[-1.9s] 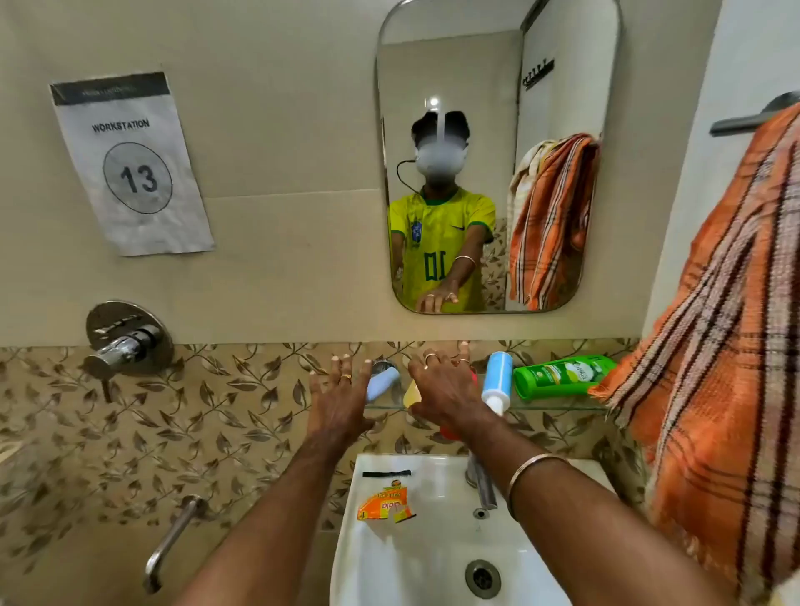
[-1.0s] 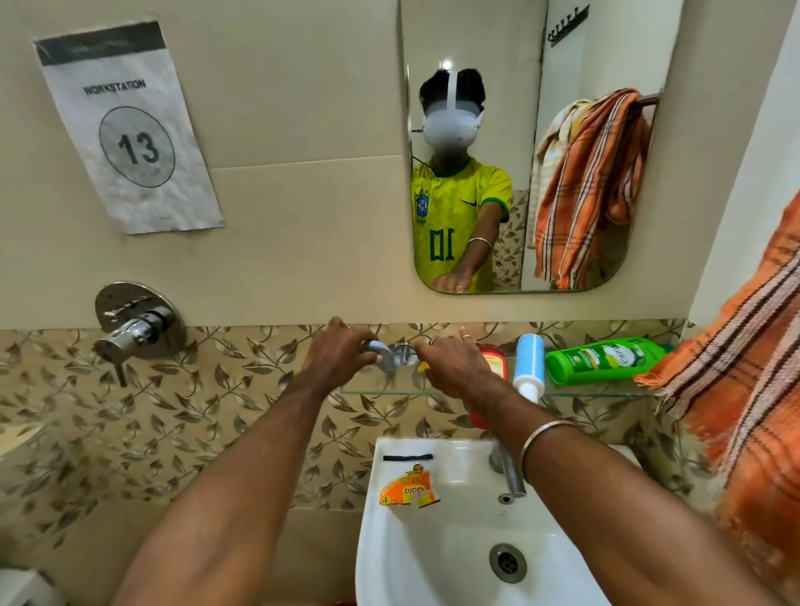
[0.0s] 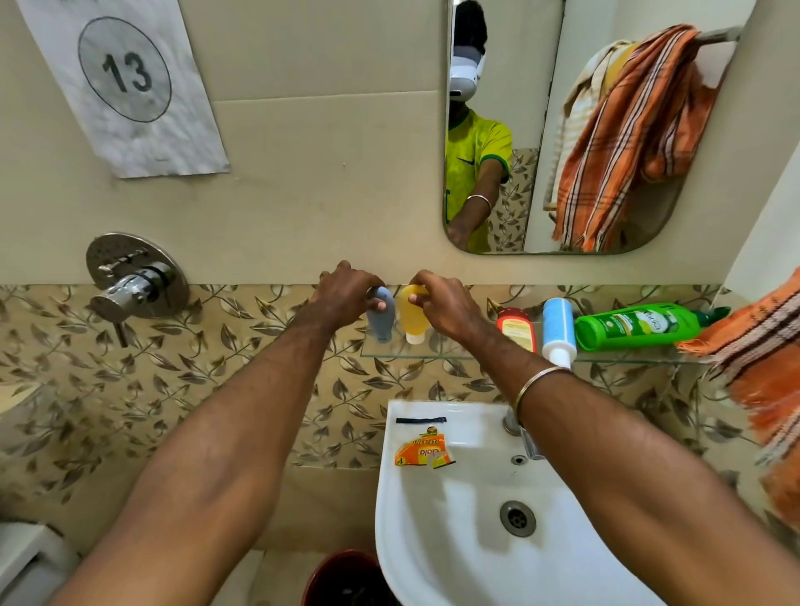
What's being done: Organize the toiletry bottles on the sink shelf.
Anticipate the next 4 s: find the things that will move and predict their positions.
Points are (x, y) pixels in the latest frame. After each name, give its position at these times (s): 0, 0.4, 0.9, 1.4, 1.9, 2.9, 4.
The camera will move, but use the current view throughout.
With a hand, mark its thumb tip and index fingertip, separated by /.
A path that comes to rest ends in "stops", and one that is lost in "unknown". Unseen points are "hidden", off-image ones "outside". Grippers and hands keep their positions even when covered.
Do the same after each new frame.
red shampoo bottle: (516, 335) (516, 335) (513, 349) (503, 331) (466, 299) (449, 297) (451, 297)
light blue pump bottle: (559, 331) (559, 331) (558, 340) (550, 330) (533, 304) (495, 305) (493, 306)
left hand: (384, 302)/(378, 289) (388, 319)/(379, 249) (511, 420)/(526, 354) (494, 361)/(500, 332) (479, 275)/(483, 244) (459, 268)/(465, 244) (460, 269)/(469, 217)
right hand: (413, 294)/(415, 288) (407, 293)/(422, 265) (582, 332)/(546, 304) (565, 361)/(531, 323) (533, 305)/(533, 277) (508, 290)/(502, 266) (619, 302)/(660, 300)

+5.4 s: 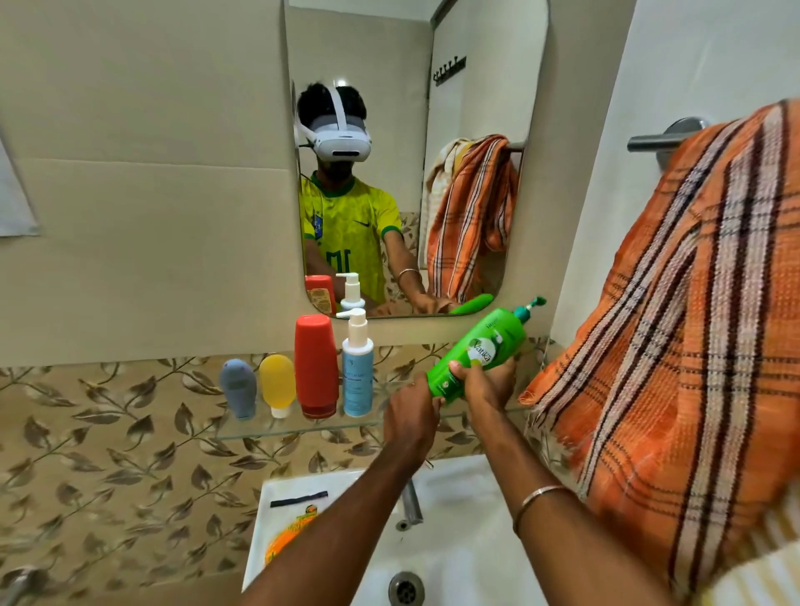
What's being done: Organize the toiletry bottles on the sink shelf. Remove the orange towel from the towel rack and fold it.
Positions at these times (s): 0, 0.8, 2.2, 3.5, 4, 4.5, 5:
green pump bottle: (479, 351) (412, 345) (402, 350) stops
orange plaid towel: (688, 344) (688, 344) (688, 344) (652, 358) (676, 407) outside outside
left hand: (445, 397)/(428, 381) (407, 408)/(399, 413) (446, 403)/(400, 362) (699, 194)/(710, 224) (608, 235)/(671, 230) (473, 371)/(508, 272) unknown
right hand: (445, 365)/(495, 359) (398, 386)/(430, 332) (438, 372)/(481, 314) outside outside unknown

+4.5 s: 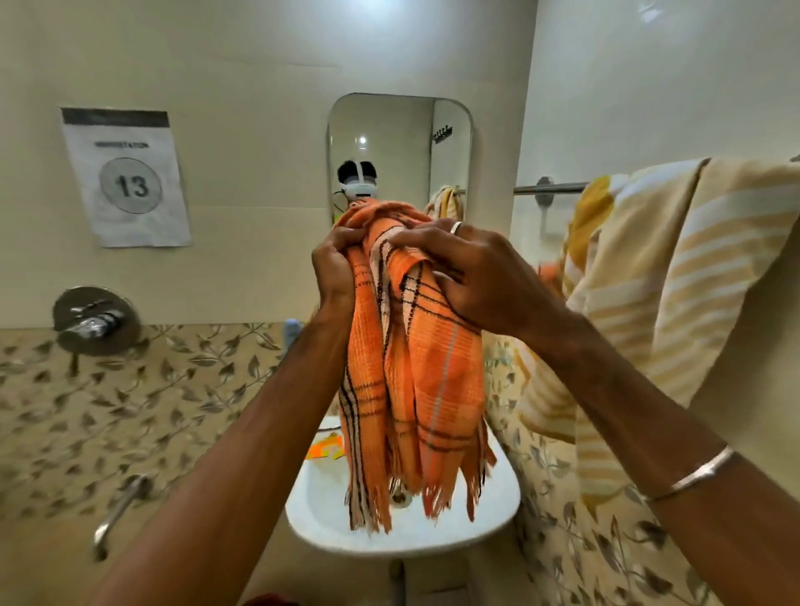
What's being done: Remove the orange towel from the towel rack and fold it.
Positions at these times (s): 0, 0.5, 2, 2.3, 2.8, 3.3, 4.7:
orange plaid towel: (410, 362) (347, 552) outside outside outside outside outside
left hand: (368, 237)/(377, 224) (333, 411)/(357, 398) outside outside outside outside outside
right hand: (419, 268)/(395, 234) (392, 434)/(355, 422) outside outside outside outside outside

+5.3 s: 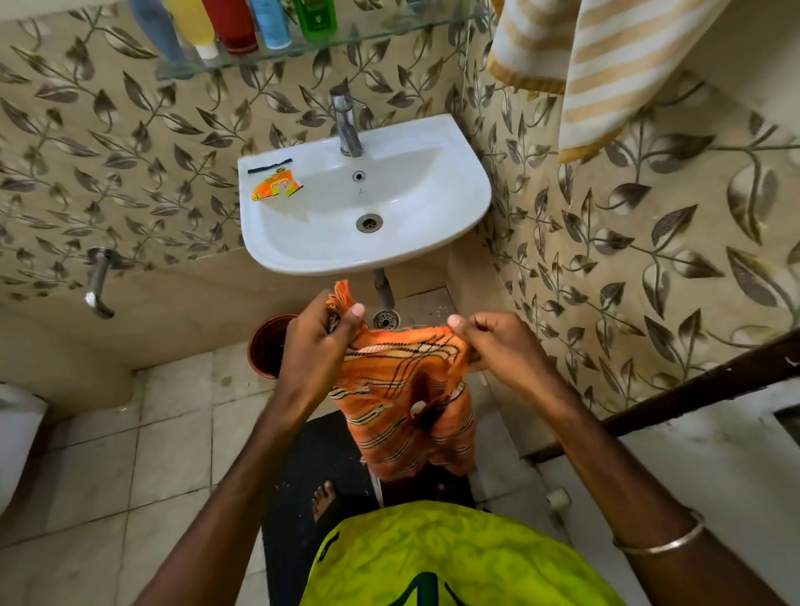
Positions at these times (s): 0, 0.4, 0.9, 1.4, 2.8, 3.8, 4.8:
orange plaid towel: (405, 394) (404, 386) (425, 408) (411, 416) (413, 411) (413, 430) (405, 423)
left hand: (358, 305)/(355, 322) (351, 293)/(349, 310) (443, 366)/(423, 371) (426, 356)/(425, 356) (383, 366)/(363, 320) (420, 367)/(413, 366) (383, 359)/(372, 364)
right hand: (449, 316)/(458, 347) (444, 325)/(460, 353) (430, 340)/(436, 358) (435, 394)/(448, 406) (466, 375)/(470, 387) (442, 419)/(454, 416) (468, 389)/(475, 408)

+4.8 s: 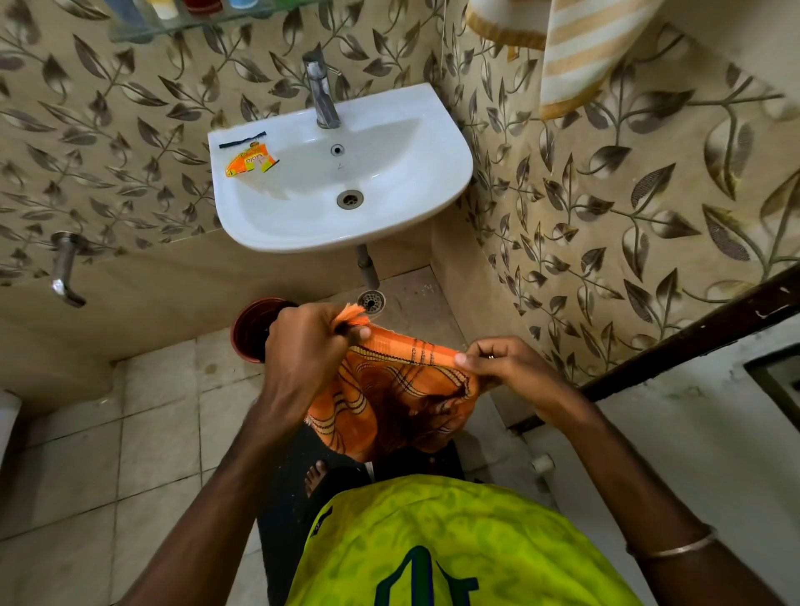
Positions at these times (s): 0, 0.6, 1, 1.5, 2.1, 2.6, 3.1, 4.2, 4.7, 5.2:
orange plaid towel: (394, 391) (416, 408) (407, 402) (396, 394) (389, 398) (408, 408) (389, 400) (408, 410) (388, 399) (391, 398)
left hand: (369, 329)/(358, 335) (426, 369)/(424, 368) (419, 350)/(414, 353) (378, 334)/(374, 338) (356, 339)/(359, 327) (417, 367)/(417, 366) (396, 339)/(394, 341) (418, 366)/(428, 358) (385, 338)/(397, 335) (359, 331)/(372, 326)
right hand: (454, 356)/(463, 374) (442, 369)/(441, 370) (435, 383)/(448, 393) (448, 388)/(466, 399) (441, 362)/(448, 377) (426, 365)/(431, 375) (438, 390)/(446, 396) (433, 372)/(435, 376) (446, 399)/(449, 402) (447, 379)/(446, 387)

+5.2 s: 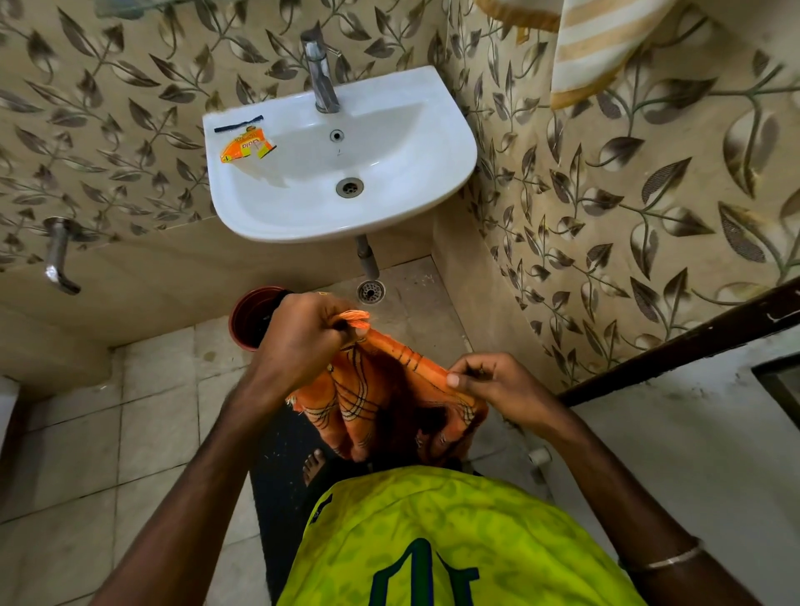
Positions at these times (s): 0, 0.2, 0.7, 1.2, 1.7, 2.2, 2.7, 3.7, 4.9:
orange plaid towel: (388, 397) (397, 405) (413, 416) (390, 399) (396, 412) (409, 415) (395, 405) (419, 417) (419, 410)
left hand: (356, 329)/(369, 324) (380, 365)/(406, 314) (413, 361)/(423, 355) (384, 344)/(391, 339) (400, 375)/(421, 332) (414, 368)/(415, 361) (403, 357)/(404, 349) (427, 369)/(420, 362) (426, 377)/(434, 334)
right hand: (446, 378)/(445, 385) (436, 374)/(434, 378) (434, 385)/(438, 391) (449, 385)/(451, 394) (425, 375)/(425, 383) (434, 382)/(437, 391) (451, 378)/(448, 379) (442, 385)/(445, 389) (441, 371)/(446, 353)

